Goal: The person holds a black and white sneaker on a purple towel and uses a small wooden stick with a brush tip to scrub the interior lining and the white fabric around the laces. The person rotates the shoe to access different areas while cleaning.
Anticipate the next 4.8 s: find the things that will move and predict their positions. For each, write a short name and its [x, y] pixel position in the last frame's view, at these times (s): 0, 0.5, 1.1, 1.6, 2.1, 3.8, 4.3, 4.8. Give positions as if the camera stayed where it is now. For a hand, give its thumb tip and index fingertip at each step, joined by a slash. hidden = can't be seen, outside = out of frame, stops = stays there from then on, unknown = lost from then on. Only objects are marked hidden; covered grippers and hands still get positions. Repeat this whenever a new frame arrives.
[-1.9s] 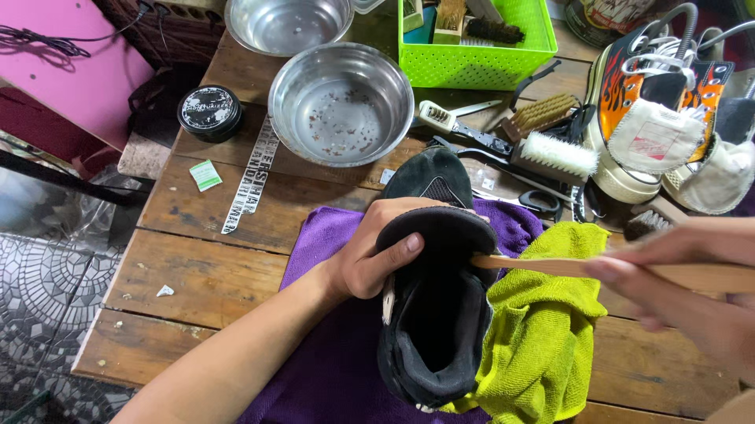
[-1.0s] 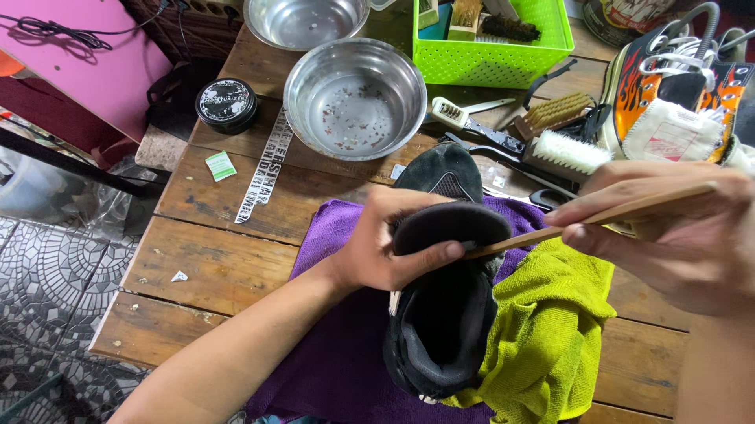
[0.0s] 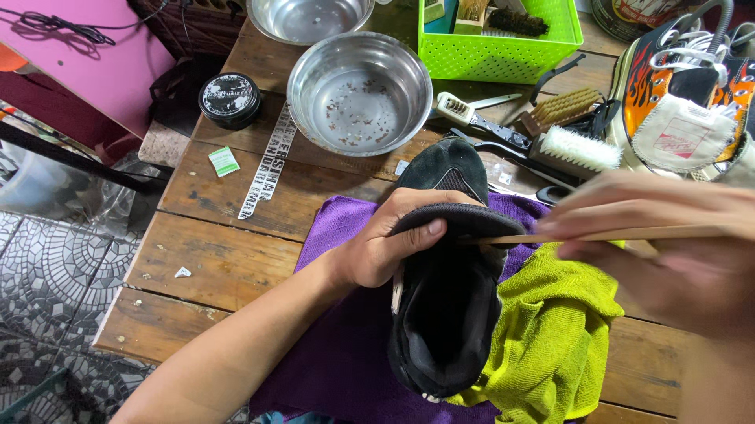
black sneaker: [448, 269] [447, 266] [441, 268] [430, 275] [430, 273] [442, 269] stops
wooden toothbrush: [602, 236] [608, 223] [604, 97] [418, 125] [436, 129] [638, 287] [600, 209] [592, 177]
left hand: [444, 225]/[487, 223] [444, 221]/[491, 213] [438, 215]/[484, 216] [434, 225]/[481, 226] [435, 225]/[481, 221] [434, 189]/[421, 231] [444, 199]/[431, 238] [446, 199]/[473, 224]
right hand: [562, 249]/[554, 235] [618, 218]/[598, 216] [716, 108]/[679, 88] [421, 143]/[405, 126] [444, 149]/[423, 130] [705, 242]/[690, 272] [593, 180]/[590, 194] [584, 155]/[585, 168]

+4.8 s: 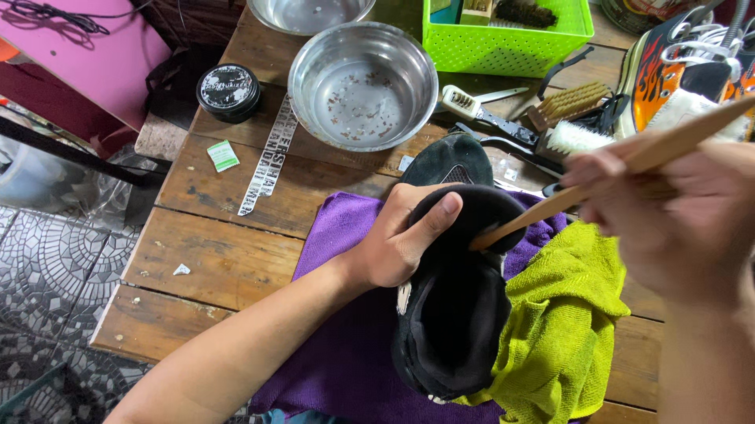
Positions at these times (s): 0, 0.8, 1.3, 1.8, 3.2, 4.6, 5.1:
wooden toothbrush: [608, 174] [633, 170] [642, 163] [640, 173] [608, 171] [548, 179] [594, 162]
left hand: [458, 198]/[484, 223] [452, 191]/[437, 232] [448, 188]/[423, 226] [445, 186]/[423, 224] [443, 178]/[410, 216] stops
right hand: [599, 152]/[600, 166] [651, 121]/[646, 141] [665, 105]/[665, 133] [673, 134]/[643, 152] [631, 135]/[609, 150] [569, 152]/[559, 158] [624, 125]/[598, 148]

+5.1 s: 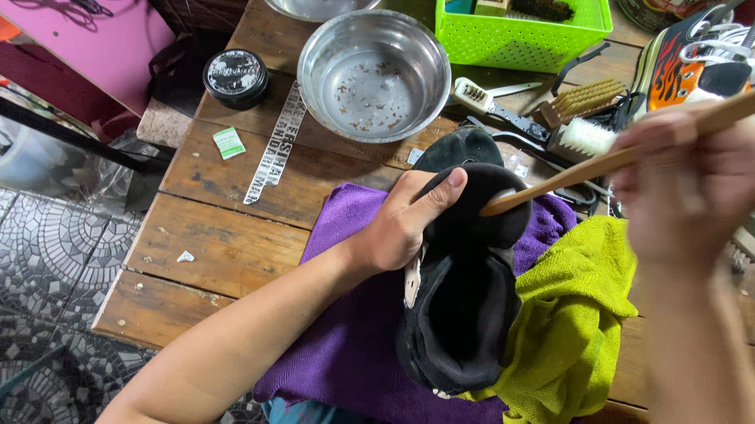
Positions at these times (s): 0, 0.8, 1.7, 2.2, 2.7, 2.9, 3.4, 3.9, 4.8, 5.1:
wooden toothbrush: [613, 161] [608, 170] [592, 228] [583, 217] [598, 216] [579, 192] [600, 195] [586, 184] [506, 119] [457, 114]
left hand: [462, 174]/[422, 204] [460, 173]/[425, 208] [458, 175]/[431, 214] [460, 180]/[425, 211] [464, 186]/[431, 218] [466, 189]/[433, 219] [465, 187]/[434, 219] [464, 186]/[433, 220] [459, 193]/[425, 224] [455, 190]/[423, 221]
right hand: [648, 125]/[617, 148] [621, 140]/[598, 161] [518, 230]/[537, 218] [543, 232]/[546, 215] [574, 213]/[577, 204] [555, 195]/[553, 191] [656, 180]/[623, 189] [577, 166]/[574, 171] [501, 122]/[503, 119] [452, 125]/[444, 115]

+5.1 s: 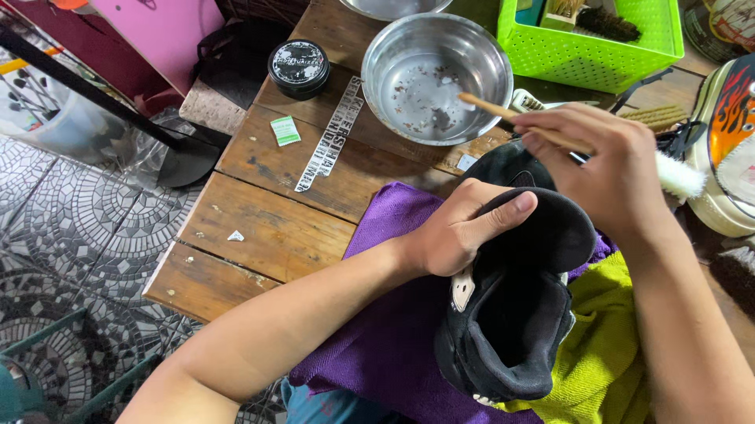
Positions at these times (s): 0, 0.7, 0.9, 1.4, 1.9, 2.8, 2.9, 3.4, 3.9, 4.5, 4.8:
wooden toothbrush: [528, 124] [559, 137] [619, 118] [691, 223] [685, 282] [624, 227] [625, 232] [696, 211] [639, 199] [679, 189] [680, 182]
left hand: [533, 200]/[488, 226] [533, 200]/[489, 225] [536, 204]/[493, 230] [514, 242]/[552, 209] [535, 193]/[524, 210] [546, 193]/[534, 205] [545, 195]/[514, 227] [540, 195]/[565, 211] [540, 194]/[520, 225] [539, 192]/[497, 218] [530, 186]/[493, 217]
right hand: [521, 134]/[515, 124] [562, 152]/[551, 146] [637, 135]/[624, 125] [752, 198]/[721, 211] outside [568, 253]/[579, 235] [575, 249]/[574, 231] [646, 216]/[645, 206] [613, 207]/[617, 201] [674, 175]/[665, 174] [677, 170]/[663, 173]

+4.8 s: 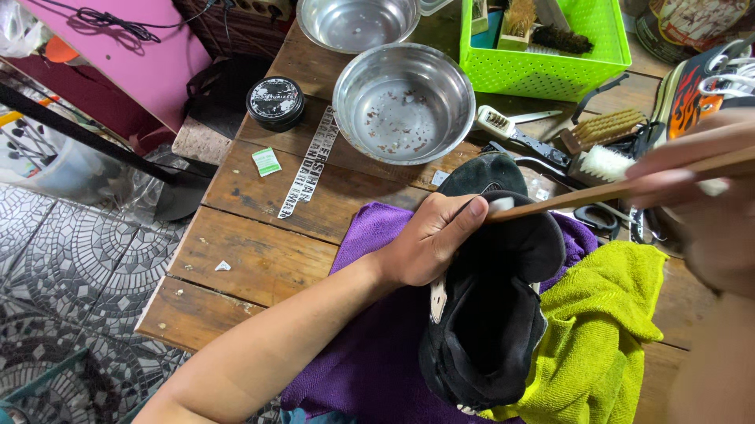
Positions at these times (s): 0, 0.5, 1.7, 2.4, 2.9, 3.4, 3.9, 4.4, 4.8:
wooden toothbrush: [619, 188] [583, 179] [580, 195] [559, 212] [622, 226] [555, 249] [595, 323] [537, 336] [541, 373]
left hand: [482, 202]/[456, 233] [471, 193]/[440, 229] [478, 201]/[445, 232] [472, 200]/[440, 231] [466, 196]/[437, 230] [463, 218]/[523, 225] [472, 259]/[523, 242] [480, 332]/[536, 261] [486, 338]/[539, 271]
right hand: [614, 178]/[604, 181] [572, 168]/[572, 169] [595, 194]/[579, 195] [547, 196]/[566, 203] [562, 229]/[569, 225] [512, 259]/[530, 250] [538, 338]/[536, 291] [506, 324]/[537, 342] [507, 345]/[538, 364]

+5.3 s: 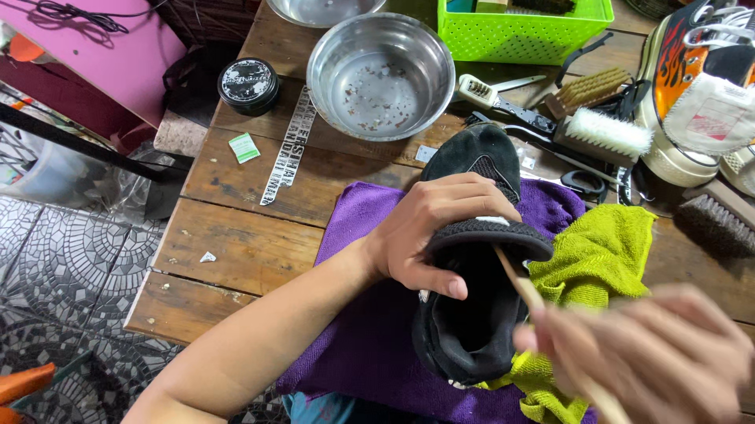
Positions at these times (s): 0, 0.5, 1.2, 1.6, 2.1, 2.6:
wooden toothbrush: [554, 334] [631, 307] [636, 282] [635, 288] [576, 279] [649, 305]
left hand: [463, 296]/[518, 228] [463, 282]/[519, 225] [472, 297]/[521, 230] [471, 294]/[517, 230] [464, 279]/[522, 232] [470, 280]/[525, 228]
right hand: [544, 345]/[541, 305] [614, 329]/[620, 299] [656, 310]/[632, 302] [640, 308]/[612, 306] [559, 274]/[557, 274] [634, 308]/[613, 297]

